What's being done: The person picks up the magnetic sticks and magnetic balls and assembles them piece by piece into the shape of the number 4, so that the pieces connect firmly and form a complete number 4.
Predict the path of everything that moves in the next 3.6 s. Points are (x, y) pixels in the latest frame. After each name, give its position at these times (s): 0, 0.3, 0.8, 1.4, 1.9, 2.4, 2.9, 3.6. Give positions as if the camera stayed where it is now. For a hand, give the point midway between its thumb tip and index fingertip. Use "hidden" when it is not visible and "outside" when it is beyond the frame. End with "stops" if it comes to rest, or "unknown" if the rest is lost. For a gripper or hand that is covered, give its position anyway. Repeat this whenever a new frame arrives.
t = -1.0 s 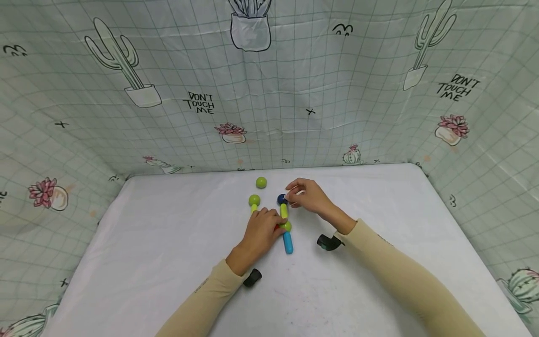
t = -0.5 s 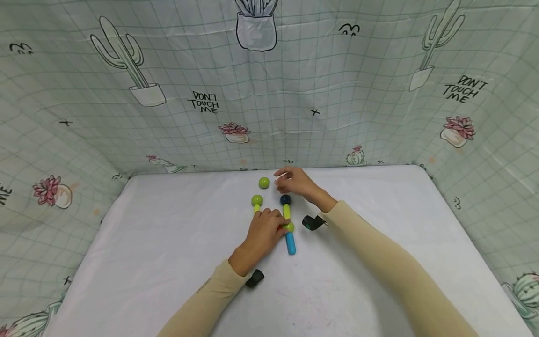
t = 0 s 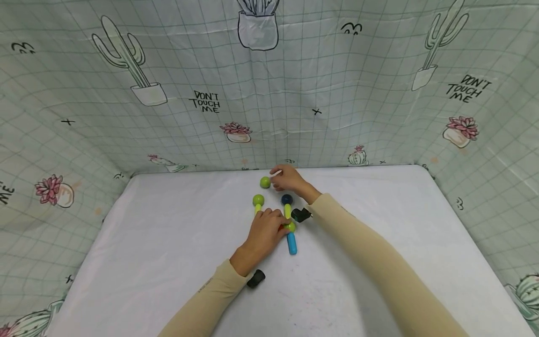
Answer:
green magnetic ball: (265, 183) (265, 182) (265, 183) (277, 177) (289, 187) (300, 205) (310, 232) (302, 260)
right hand: (272, 177) (268, 179) (266, 182) (278, 176) (290, 185) (301, 204) (309, 230) (303, 258)

